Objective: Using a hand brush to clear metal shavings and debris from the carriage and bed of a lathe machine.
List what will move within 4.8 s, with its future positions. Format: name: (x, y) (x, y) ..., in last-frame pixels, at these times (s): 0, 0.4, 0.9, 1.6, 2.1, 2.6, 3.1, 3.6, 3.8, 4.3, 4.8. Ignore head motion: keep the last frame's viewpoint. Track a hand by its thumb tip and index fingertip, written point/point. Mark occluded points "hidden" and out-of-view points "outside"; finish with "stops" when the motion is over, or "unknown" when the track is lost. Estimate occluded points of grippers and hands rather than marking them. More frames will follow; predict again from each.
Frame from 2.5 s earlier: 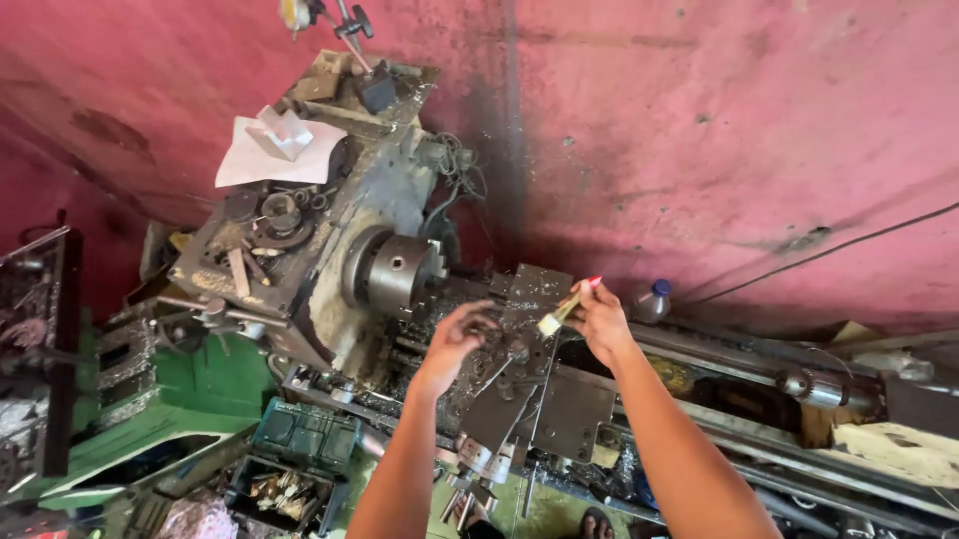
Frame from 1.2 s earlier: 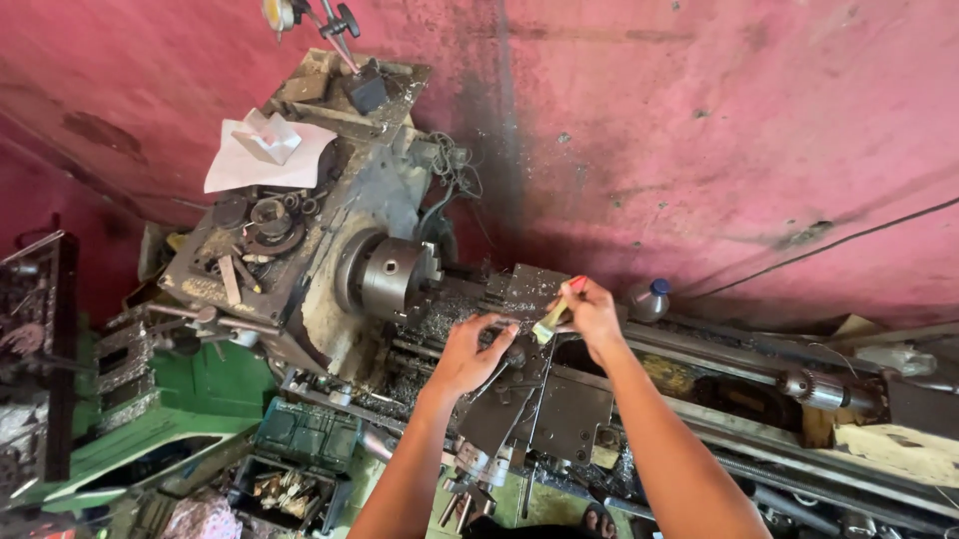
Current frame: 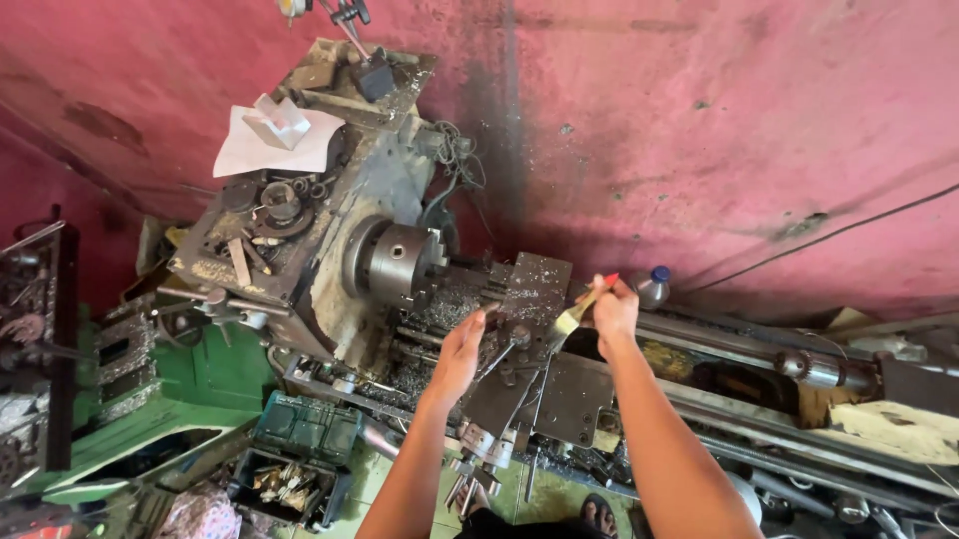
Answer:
small paintbrush with red-tipped wooden handle: (584, 304) (573, 298) (584, 303) (573, 296) (578, 301) (580, 304) (582, 288) (548, 291) (573, 295) (580, 305) (582, 311)
left hand: (476, 315)/(492, 312) (473, 315)/(483, 311) (481, 334)/(485, 333) (499, 294)/(505, 288) (511, 276)/(507, 308) (519, 274)/(510, 305) (531, 267)/(513, 291) (532, 338)/(531, 319) (535, 355)/(535, 323) (538, 371)/(541, 330) (534, 370)/(541, 329)
right hand: (599, 277)/(591, 283) (587, 273)/(581, 280) (601, 276)/(593, 282) (588, 272)/(580, 277) (600, 280)/(588, 286) (601, 282)/(592, 286) (601, 270)/(594, 273) (549, 272)/(547, 276) (582, 267)/(580, 274) (598, 288)/(595, 292) (594, 291)/(595, 295)

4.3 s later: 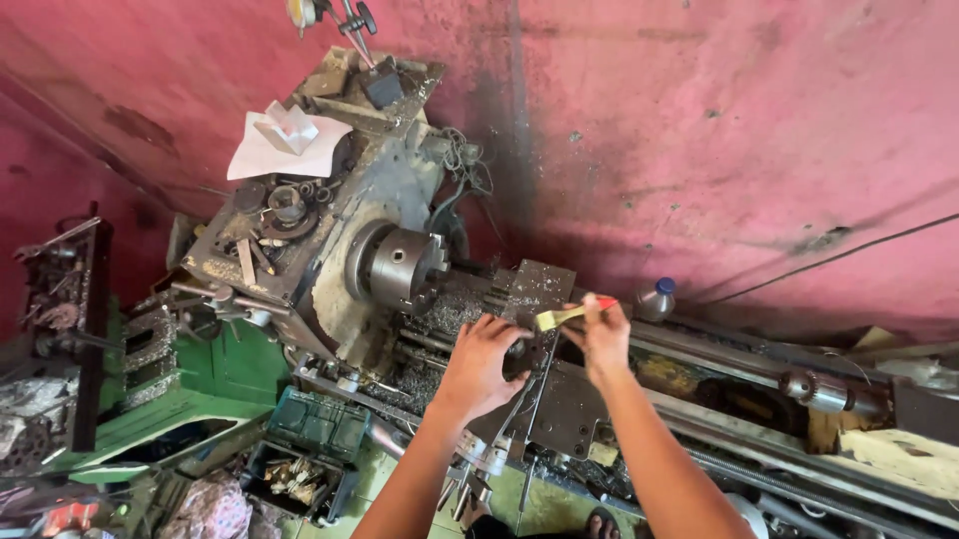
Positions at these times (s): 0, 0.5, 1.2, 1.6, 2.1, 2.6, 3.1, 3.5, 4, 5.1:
small paintbrush with red-tipped wooden handle: (574, 313) (575, 319) (635, 382) (698, 421) (663, 421) (598, 414) (614, 392) (615, 412) (629, 410) (583, 404)
left hand: (523, 379)/(527, 338) (520, 378)/(527, 337) (594, 473)/(563, 414) (605, 465)/(579, 426) (597, 467)/(574, 425) (579, 492)/(568, 456) (562, 509)/(549, 446) (558, 508)/(545, 451) (570, 525)/(580, 478) (562, 496)/(536, 443)
right hand: (592, 296)/(590, 300) (588, 299)/(589, 304) (650, 366)/(648, 371) (730, 415)/(723, 420) (683, 416)/(684, 420) (600, 404)/(601, 402) (619, 381)/(622, 379) (621, 402)/(624, 402) (638, 399)/(640, 400) (583, 393)/(585, 392)

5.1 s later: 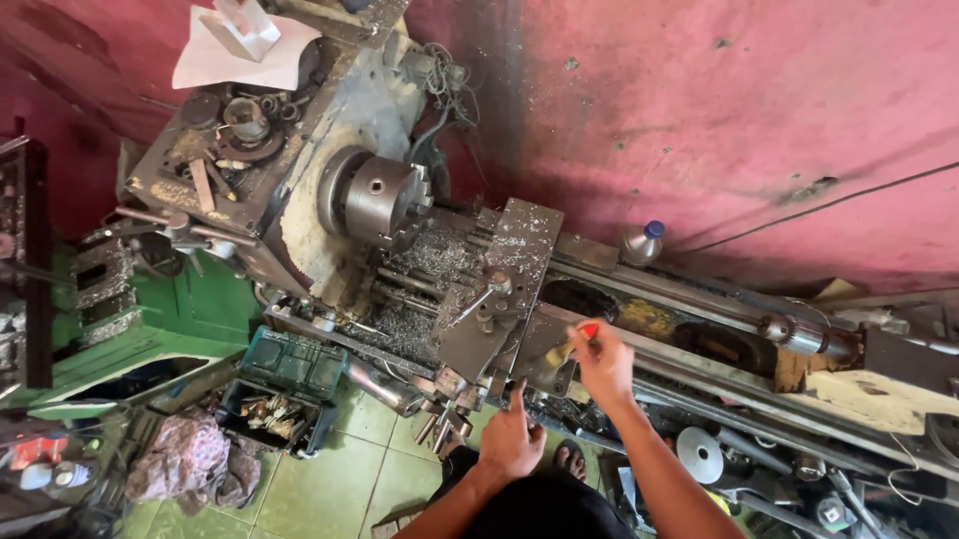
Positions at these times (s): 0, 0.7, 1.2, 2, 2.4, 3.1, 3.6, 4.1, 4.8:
small paintbrush with red-tipped wooden handle: (571, 344) (551, 345) (557, 332) (560, 332) (565, 338) (568, 340) (584, 338) (596, 341) (580, 347)
left hand: (544, 430)/(521, 381) (553, 428)/(530, 434) (548, 417)/(530, 371) (570, 445)/(572, 428) (552, 428)/(543, 406) (540, 424)/(527, 406) (555, 425)/(548, 396) (546, 418)/(530, 370) (542, 433)/(539, 425)
right hand: (572, 333)/(574, 333) (556, 329)/(555, 332) (559, 319)/(565, 320) (564, 315)/(567, 319) (564, 323)/(567, 330) (572, 328)/(575, 331) (591, 321)/(595, 330) (604, 327)/(607, 333) (568, 339)/(595, 344)

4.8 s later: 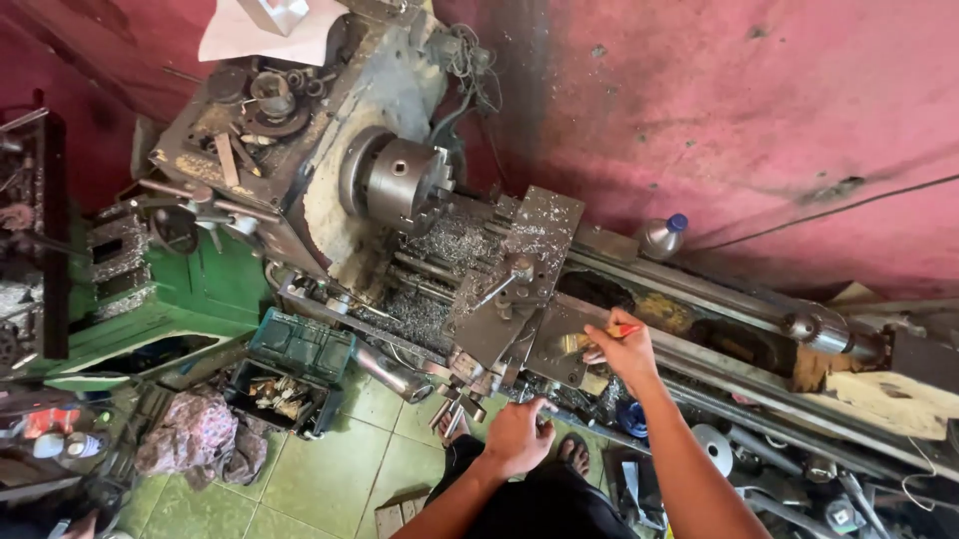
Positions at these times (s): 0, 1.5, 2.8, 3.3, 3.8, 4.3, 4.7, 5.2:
small paintbrush with red-tipped wooden handle: (598, 338) (576, 350) (610, 369) (653, 343) (606, 327) (600, 311) (590, 302) (584, 317)
left hand: (556, 422)/(552, 415) (553, 404)/(540, 401) (557, 425)/(543, 376) (560, 436)/(559, 426) (586, 395)/(558, 372) (585, 406)/(570, 399) (592, 378)/(543, 342) (584, 381)/(572, 359)
right hand: (586, 330)/(614, 336) (570, 342)/(573, 351) (611, 374)/(611, 372) (638, 325)/(656, 342) (598, 317)/(610, 321) (587, 302)/(600, 309) (583, 289)/(595, 298) (572, 311)/(582, 312)

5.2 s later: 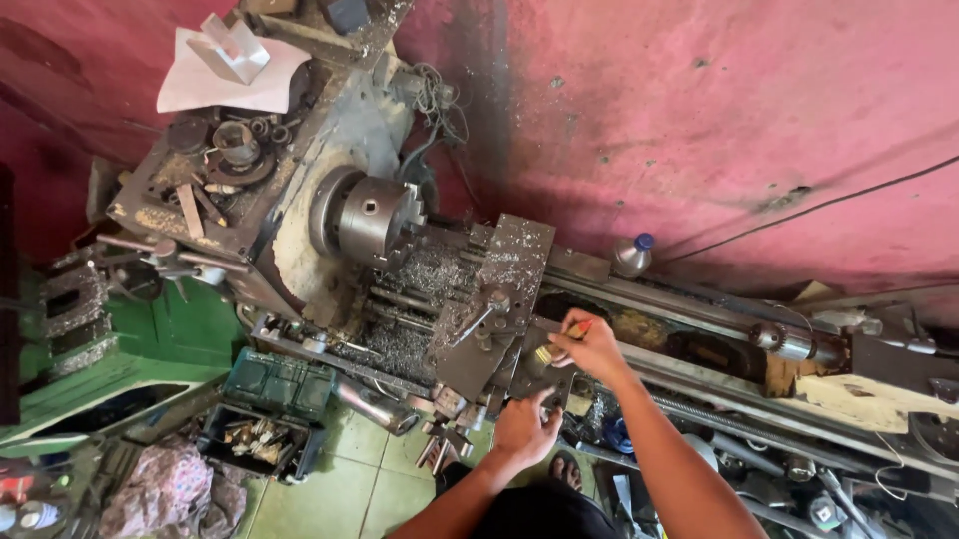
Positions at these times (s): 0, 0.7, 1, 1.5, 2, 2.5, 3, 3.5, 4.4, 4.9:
small paintbrush with red-tipped wooden handle: (563, 343) (564, 349) (574, 361) (613, 358) (574, 381) (607, 376) (615, 376) (598, 366) (547, 361) (573, 341)
left hand: (568, 407)/(555, 385) (560, 436)/(553, 389) (568, 424)/(543, 400) (562, 438)/(553, 396) (566, 421)/(553, 433) (549, 438)/(547, 433) (552, 438)/(547, 439) (543, 428)/(530, 399) (550, 447)/(536, 430) (548, 452)/(541, 447)
right hand: (551, 338)/(561, 338) (550, 346)/(559, 349) (563, 351)/(567, 362) (602, 341)/(609, 351) (558, 380)/(569, 389) (587, 370)/(595, 377) (601, 363)/(608, 371) (582, 355)/(591, 362) (539, 351)/(544, 358) (554, 330)/(565, 336)

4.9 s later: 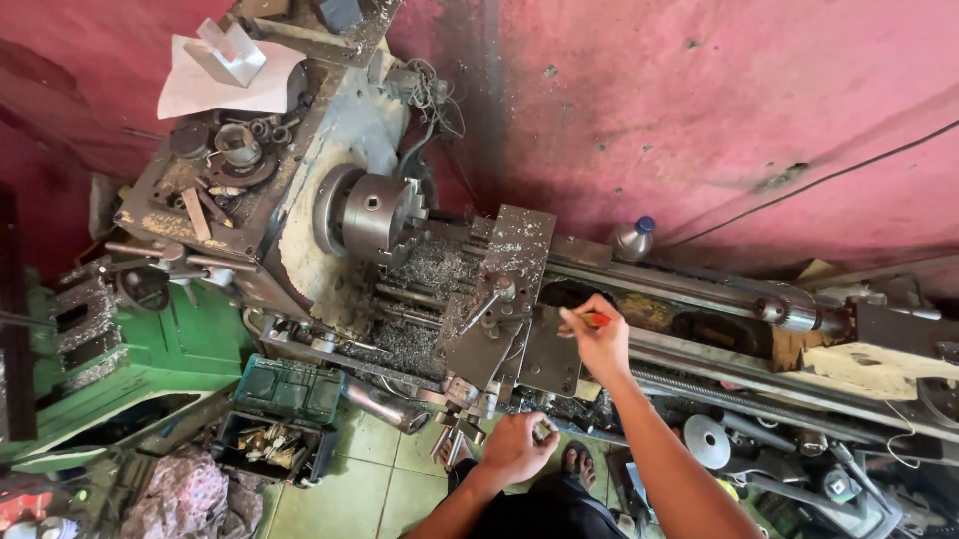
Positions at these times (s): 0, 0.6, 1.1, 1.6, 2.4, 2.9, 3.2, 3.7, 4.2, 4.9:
small paintbrush with red-tipped wooden handle: (581, 323) (562, 334) (554, 342) (550, 363) (554, 378) (568, 363) (574, 347) (561, 362) (557, 358) (583, 323)
left hand: (562, 435)/(554, 431) (547, 441)/(546, 441) (558, 443)/(548, 431) (555, 447)/(553, 447) (551, 461)/(550, 447) (554, 448)/(542, 450) (550, 422)/(508, 373) (555, 422)/(531, 386) (543, 416)/(505, 366) (555, 426)/(550, 410)
right hand: (562, 313)/(573, 319) (557, 325)/(560, 329) (546, 336)/(550, 335) (546, 353)/(553, 365) (554, 363)/(554, 375) (570, 346)/(577, 363) (570, 335)/(579, 347) (551, 350)/(559, 360) (547, 352)/(558, 358) (573, 315)/(592, 320)

